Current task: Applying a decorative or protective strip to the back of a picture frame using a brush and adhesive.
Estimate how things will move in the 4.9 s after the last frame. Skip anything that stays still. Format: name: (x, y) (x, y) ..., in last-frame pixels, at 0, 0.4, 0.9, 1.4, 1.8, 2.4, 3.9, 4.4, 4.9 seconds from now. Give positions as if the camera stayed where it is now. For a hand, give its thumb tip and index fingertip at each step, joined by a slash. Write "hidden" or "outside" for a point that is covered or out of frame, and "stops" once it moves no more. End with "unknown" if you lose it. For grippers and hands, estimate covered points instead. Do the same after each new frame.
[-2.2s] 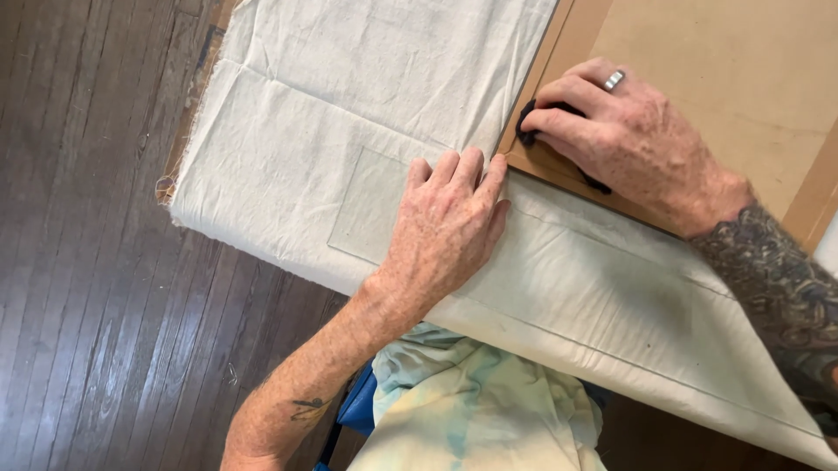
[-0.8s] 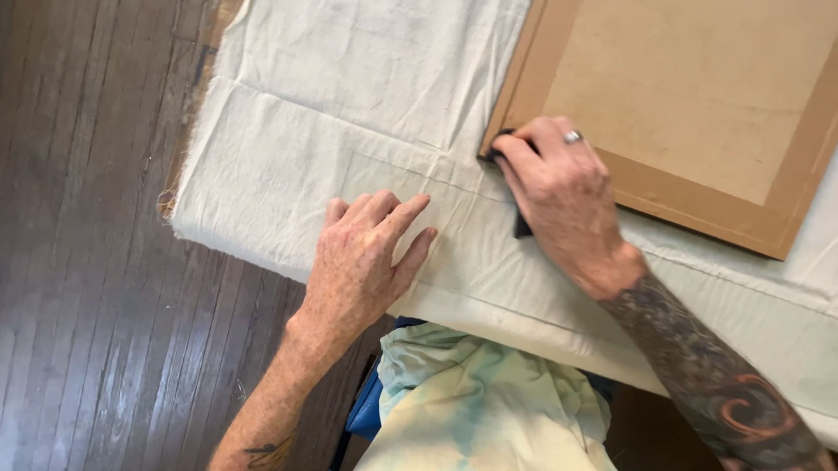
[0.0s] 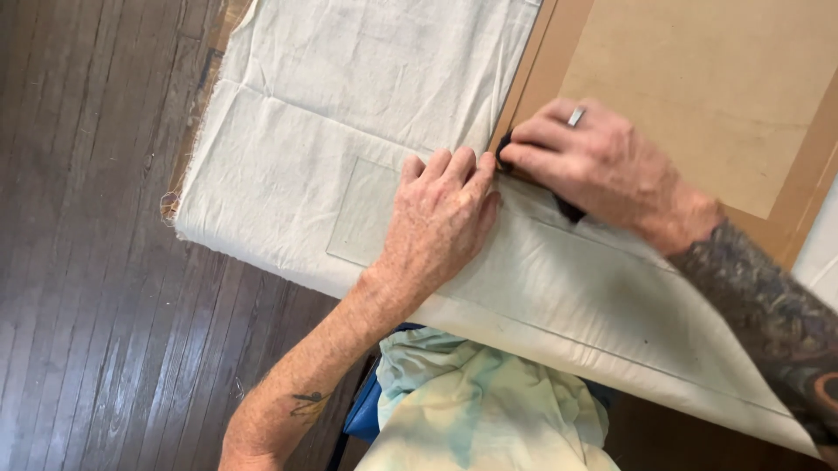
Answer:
black cloth rag: (507, 150) (551, 133) (542, 142) (543, 126) (542, 122) (703, 200) (785, 287) (778, 257) (650, 201)
picture frame with brown backing: (700, 92) (700, 92) (700, 92) (700, 92) (700, 92) (700, 92) (700, 92) (696, 139) (700, 135)
left hand: (489, 193)/(488, 157) (488, 194)/(487, 159) (488, 189)/(496, 161) (490, 190)/(496, 156) (485, 186)/(493, 161) (491, 184)/(490, 160) (624, 250)/(637, 210) (504, 190)/(511, 154) (490, 211)/(487, 181)
right hand: (525, 146)/(510, 142) (541, 116)/(530, 100) (531, 188)/(512, 145) (538, 182)/(515, 142) (572, 135)/(573, 80) (695, 256)/(709, 207) (815, 309)/(816, 271) (787, 270)/(785, 257) (653, 213)/(639, 207)

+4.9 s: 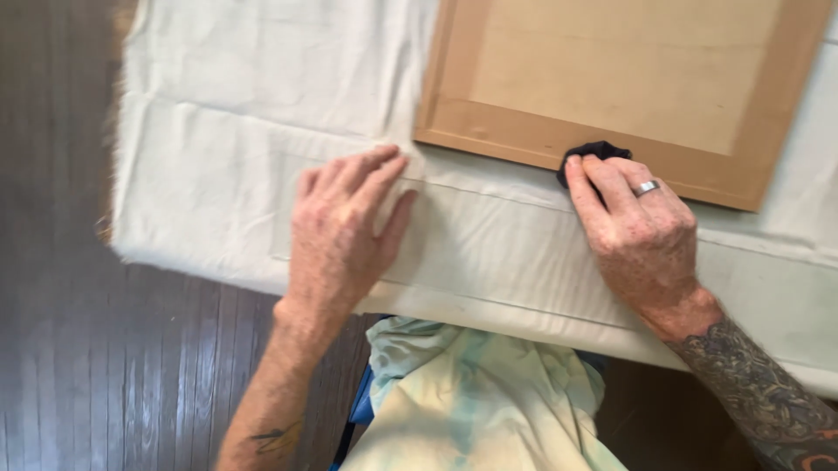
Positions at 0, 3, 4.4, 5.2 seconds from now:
black cloth rag: (592, 154) outside stops
picture frame with brown backing: (622, 76) outside outside outside
left hand: (414, 192)/(406, 160) (574, 187)/(570, 188) outside outside

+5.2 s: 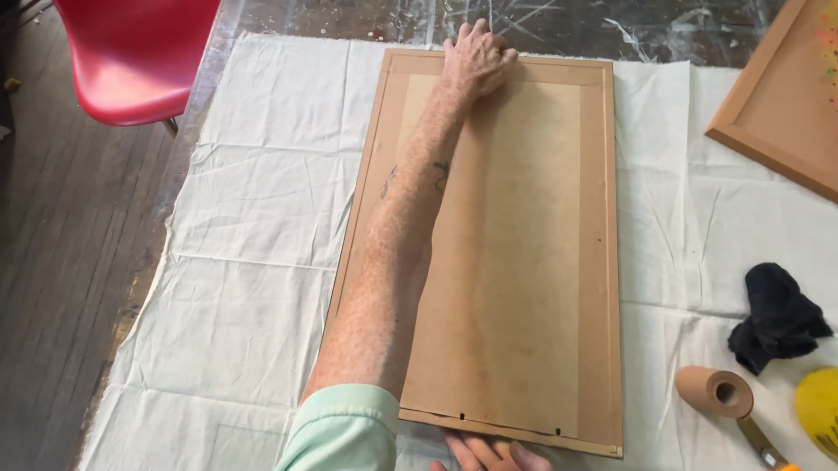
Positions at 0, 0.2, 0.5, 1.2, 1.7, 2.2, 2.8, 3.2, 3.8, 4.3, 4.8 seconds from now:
picture frame with brown backing: (484, 242) (493, 244) (477, 268) stops
roll of brown paper tape: (714, 391) (714, 391) (714, 391) (714, 391) (719, 403) outside (353, 422) (356, 413) (366, 395) stops
left hand: (511, 48)/(501, 56) (510, 59)/(509, 45) (404, 65)/(412, 28) (515, 434)/(532, 360) (721, 428)/(748, 406) (384, 465)/(382, 412) (313, 404)/(309, 392) (305, 397)/(316, 388) (327, 395)/(326, 373) (324, 394)/(322, 376) (315, 394)/(313, 385)
right hand: (498, 452)/(482, 422) (518, 442)/(490, 439) outside/(464, 439) outside outside outside/(377, 440) (350, 446)/(336, 390) (355, 435)/(346, 379) (350, 422)/(358, 369) (360, 417)/(365, 360) (359, 415)/(364, 362)

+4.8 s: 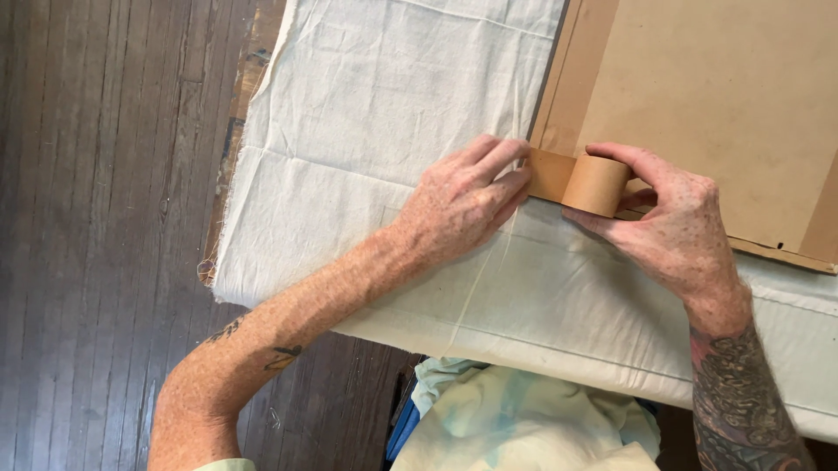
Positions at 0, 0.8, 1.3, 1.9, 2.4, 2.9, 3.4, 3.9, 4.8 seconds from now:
roll of brown paper tape: (594, 186) (618, 183) outside outside outside outside outside outside outside
strip of brown paper tape: hidden hidden (647, 203) (702, 221) (691, 223) (698, 233) outside (827, 358) outside
left hand: (529, 183)/(525, 174) (518, 188)/(517, 187) (532, 200)/(537, 187) (511, 188)/(516, 192) (497, 189)/(503, 195) (527, 204)/(535, 196) (806, 245)/(824, 241) outside outside
right hand: (570, 214)/(591, 155) (570, 215)/(593, 154) (764, 267)/(807, 187) outside outside outside outside outside outside

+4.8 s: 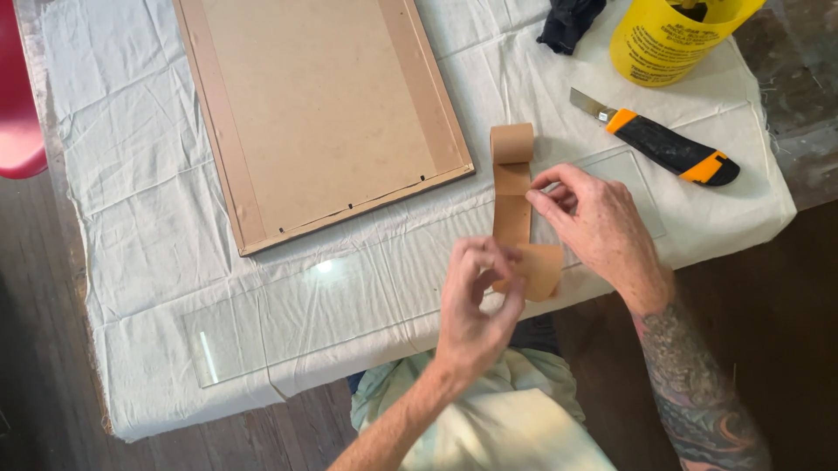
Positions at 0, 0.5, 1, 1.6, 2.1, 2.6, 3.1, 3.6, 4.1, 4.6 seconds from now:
strip of brown paper tape: (521, 255) (530, 303) (514, 278) (516, 203) (514, 173) (517, 170) (510, 170) (521, 169) (525, 173) (525, 165)
left hand: (521, 276)/(512, 280) (556, 426)/(548, 427) (537, 373)/(535, 352) (505, 166)/(493, 138) (491, 129)/(480, 110) (492, 134)/(483, 126) (492, 126)/(477, 117) (502, 130)/(485, 118) (493, 138)/(496, 130) (467, 131)/(462, 121)
right hand: (527, 196)/(531, 191) (519, 210)/(542, 194) (539, 224)/(533, 211) (501, 166)/(515, 139) (510, 120)/(510, 114) (515, 119)/(516, 105) (509, 131)/(520, 112) (508, 122)/(521, 100) (518, 111)/(517, 112) (521, 119)/(518, 114)

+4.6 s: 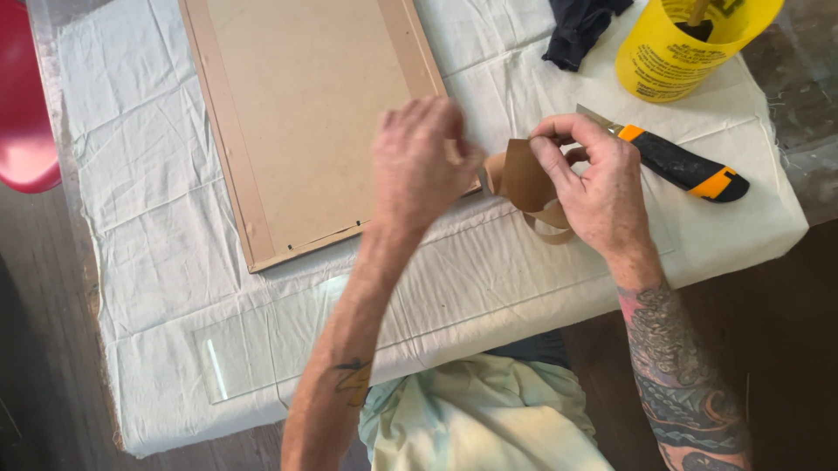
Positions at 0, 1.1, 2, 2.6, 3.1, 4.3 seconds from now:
strip of brown paper tape: (532, 187) (529, 197) (524, 192) (522, 191) (523, 196) (524, 211)
black and orange utility knife: (669, 160) (669, 137) (601, 150) (612, 133) (613, 141) (685, 124)
left hand: (473, 152)/(468, 143) (505, 203)/(487, 155) (509, 180)/(495, 133) (508, 176)/(494, 113) (512, 182)/(498, 112) (500, 190)/(513, 156)
right hand: (527, 142)/(524, 136) (653, 168)/(668, 119) (606, 165)/(597, 122) (614, 156)/(610, 110) (616, 157)/(613, 117) (674, 160)/(699, 101)

